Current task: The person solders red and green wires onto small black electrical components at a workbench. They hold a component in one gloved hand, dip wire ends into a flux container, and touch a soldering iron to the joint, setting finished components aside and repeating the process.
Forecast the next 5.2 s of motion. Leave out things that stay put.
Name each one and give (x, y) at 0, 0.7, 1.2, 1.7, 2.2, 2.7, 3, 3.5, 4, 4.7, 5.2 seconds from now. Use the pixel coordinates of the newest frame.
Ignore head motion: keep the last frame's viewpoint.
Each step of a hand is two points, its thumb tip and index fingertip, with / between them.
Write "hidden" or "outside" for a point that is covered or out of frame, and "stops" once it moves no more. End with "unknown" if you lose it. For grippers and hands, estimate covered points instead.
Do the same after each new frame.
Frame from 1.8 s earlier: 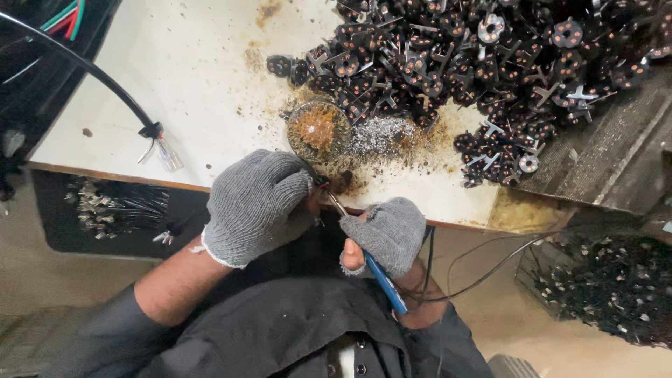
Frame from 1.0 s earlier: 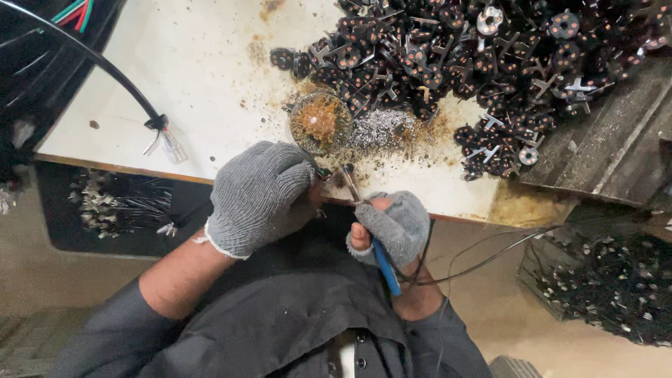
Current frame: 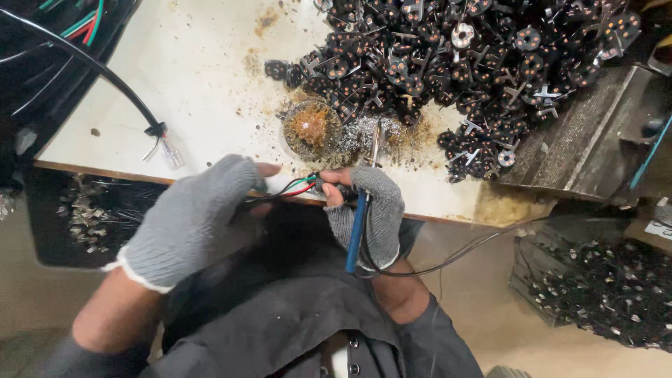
blue-handled soldering iron: (363, 200) (457, 173) (420, 198) (382, 219) (372, 214) (366, 201) (365, 198) (410, 245) (391, 238) (391, 231) (396, 248)
black cable with red and green wires: (268, 196) outside hidden hidden hidden hidden hidden hidden hidden hidden hidden
black cable with red and green wires: (97, 65) (97, 65) (97, 65) (97, 65) (97, 65) (76, 55) (86, 48) (306, 232) (313, 241) (308, 221) (310, 219)
small round black component: hidden (438, 156) (390, 193) (325, 213) (319, 190) (327, 181) stops
left hand: (262, 217)/(269, 180) (331, 230)/(325, 199) (317, 215)/(321, 185) (312, 219)/(318, 204) (310, 205)/(309, 193) (188, 130)/(160, 105) (139, 98)/(39, 32) (265, 245)/(271, 233) (324, 255)/(328, 226) (313, 228)/(309, 223) (306, 211)/(300, 219)
right hand: (327, 184)/(341, 178) (414, 142)/(476, 139) (368, 184)/(421, 166) (335, 222)/(372, 202) (345, 200)/(343, 183) (321, 190)/(346, 180) (317, 189)/(344, 180) (353, 230)/(361, 216) (337, 243)/(346, 229) (337, 226)/(347, 222) (340, 231)/(350, 222)

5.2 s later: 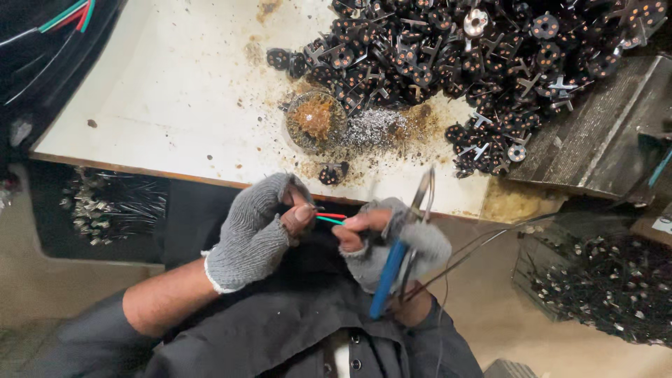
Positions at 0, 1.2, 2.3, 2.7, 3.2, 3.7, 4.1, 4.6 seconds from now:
blue-handled soldering iron: (401, 244) (387, 218) (390, 220) (399, 200) (376, 202) (369, 202) (379, 227) (370, 236)
black cable with red and green wires: (313, 214) (305, 216) (300, 226) (255, 142) (260, 146) (298, 198) (302, 190) (304, 190)
left hand: (309, 205)/(303, 214) (313, 223)/(306, 215) (320, 222)/(317, 212) (288, 146)/(273, 149) (297, 146)/(283, 144) (304, 207)/(294, 193) (306, 203)/(300, 185) (308, 205)/(298, 186)
right hand: (344, 226)/(354, 217) (328, 217)/(339, 207) (335, 211)/(342, 208) (356, 178)/(383, 182) (330, 190)/(352, 185) (322, 196)/(341, 186) (353, 249)/(363, 202) (349, 230)/(352, 208)

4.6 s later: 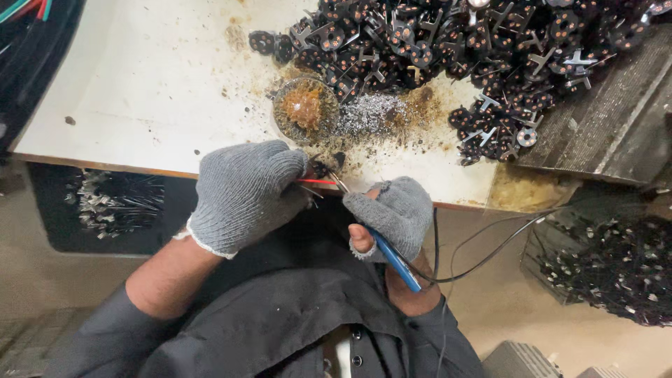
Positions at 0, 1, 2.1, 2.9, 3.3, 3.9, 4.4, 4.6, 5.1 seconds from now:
blue-handled soldering iron: (370, 229) (363, 233) (360, 237) (381, 224) (371, 210) (370, 222) (382, 203) (394, 206) (387, 209)
black cable with red and green wires: (300, 182) (303, 184) (303, 184) (303, 181) (303, 178) (301, 176) (318, 197) (324, 194) (314, 201)
small round black component: (318, 169) (317, 168) (317, 169) (318, 168) (316, 166) (318, 165) (331, 169) (332, 165) (325, 169)
left hand: (305, 197)/(294, 178) (309, 198)/(294, 180) (309, 198)/(294, 179) (310, 196)/(296, 173) (308, 193)/(297, 171) (312, 188)/(302, 168) (317, 205)/(318, 195) (321, 205)/(313, 197) (307, 217)/(299, 208)
right hand: (348, 223)/(351, 199) (341, 225)/(342, 207) (337, 235)/(337, 215) (359, 216)/(365, 197) (347, 200)/(353, 180) (347, 209)/(358, 195) (338, 209)/(379, 185) (334, 199)/(374, 185) (337, 206)/(382, 196)

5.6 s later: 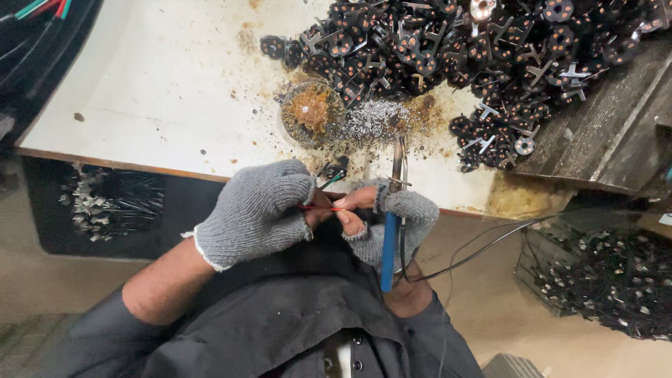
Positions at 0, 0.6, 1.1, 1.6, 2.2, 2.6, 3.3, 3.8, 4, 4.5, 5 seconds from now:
blue-handled soldering iron: (392, 215) (402, 230) (408, 204) (404, 200) (401, 210) (359, 196) (360, 193) (367, 231) (363, 240) stops
black cable with red and green wires: (307, 207) (302, 213) (250, 122) (243, 141) (310, 219) (306, 182) (312, 183) stops
small round black component: (333, 171) (302, 177) (266, 58) (242, 69) (339, 191) (322, 175) stops
left hand: (319, 219)/(313, 207) (306, 199)/(287, 206) (284, 132)/(265, 124) (281, 136)/(263, 136) (323, 250)/(315, 232) (308, 203)/(293, 190) (310, 191)/(294, 185) (311, 191)/(298, 182) stops
right hand: (341, 213)/(387, 200) (355, 196)/(411, 193) (357, 183)/(407, 189) (356, 181)/(401, 182) (337, 195)/(354, 174) (319, 186)/(327, 169) (324, 191)/(329, 170) (334, 235)/(346, 200) (340, 229)/(343, 217) (341, 241)/(338, 219) (343, 232)/(338, 216)

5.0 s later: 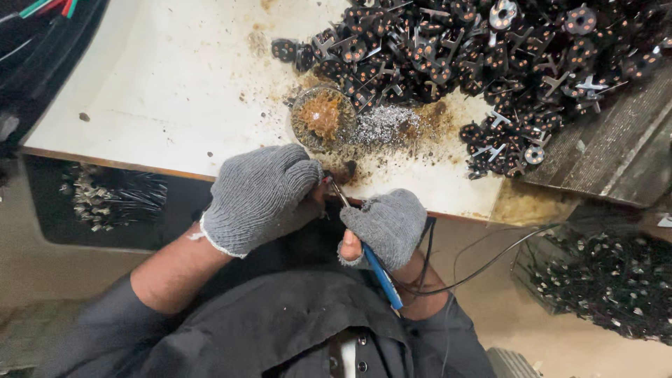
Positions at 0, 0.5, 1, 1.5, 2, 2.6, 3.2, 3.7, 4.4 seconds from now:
blue-handled soldering iron: (364, 245) (371, 244) (367, 247) (367, 246) (423, 204) (425, 169) (385, 203) (368, 206) (380, 194)
black cable with red and green wires: (321, 183) (321, 183) (320, 182) (320, 184) (319, 180) (324, 179) (324, 180) (324, 181) (300, 187)
small round black component: hidden hidden hidden hidden hidden (366, 142) (349, 175) (357, 168) (352, 161)
left hand: (321, 191)/(305, 184) (319, 189)/(305, 186) (320, 190)/(305, 185) (318, 194)/(303, 188) (320, 182)/(303, 182) (322, 190)/(308, 182) (320, 188)/(307, 181) (322, 192)/(308, 183) (286, 207)/(296, 181)
right hand: (347, 233)/(342, 217) (352, 235)/(350, 216) (348, 239)/(343, 222) (351, 236)/(347, 222) (391, 193)/(415, 164) (372, 141)/(381, 139) (354, 181)/(359, 169) (350, 195)/(343, 184) (348, 167)/(366, 174)

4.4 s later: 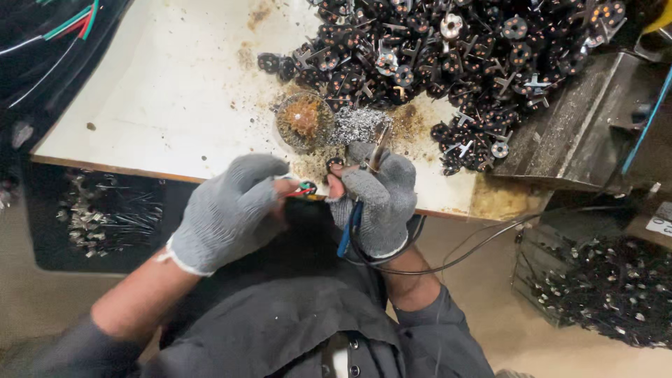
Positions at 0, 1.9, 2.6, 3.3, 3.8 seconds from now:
blue-handled soldering iron: (361, 194) (352, 195) (379, 224) (392, 224) (394, 227)
small round black component: (335, 166) (318, 173) stops
right hand: (331, 172)/(347, 175) (330, 179)/(337, 177) (317, 221)/(321, 215) (333, 216)/(340, 212) (331, 225)/(344, 220)

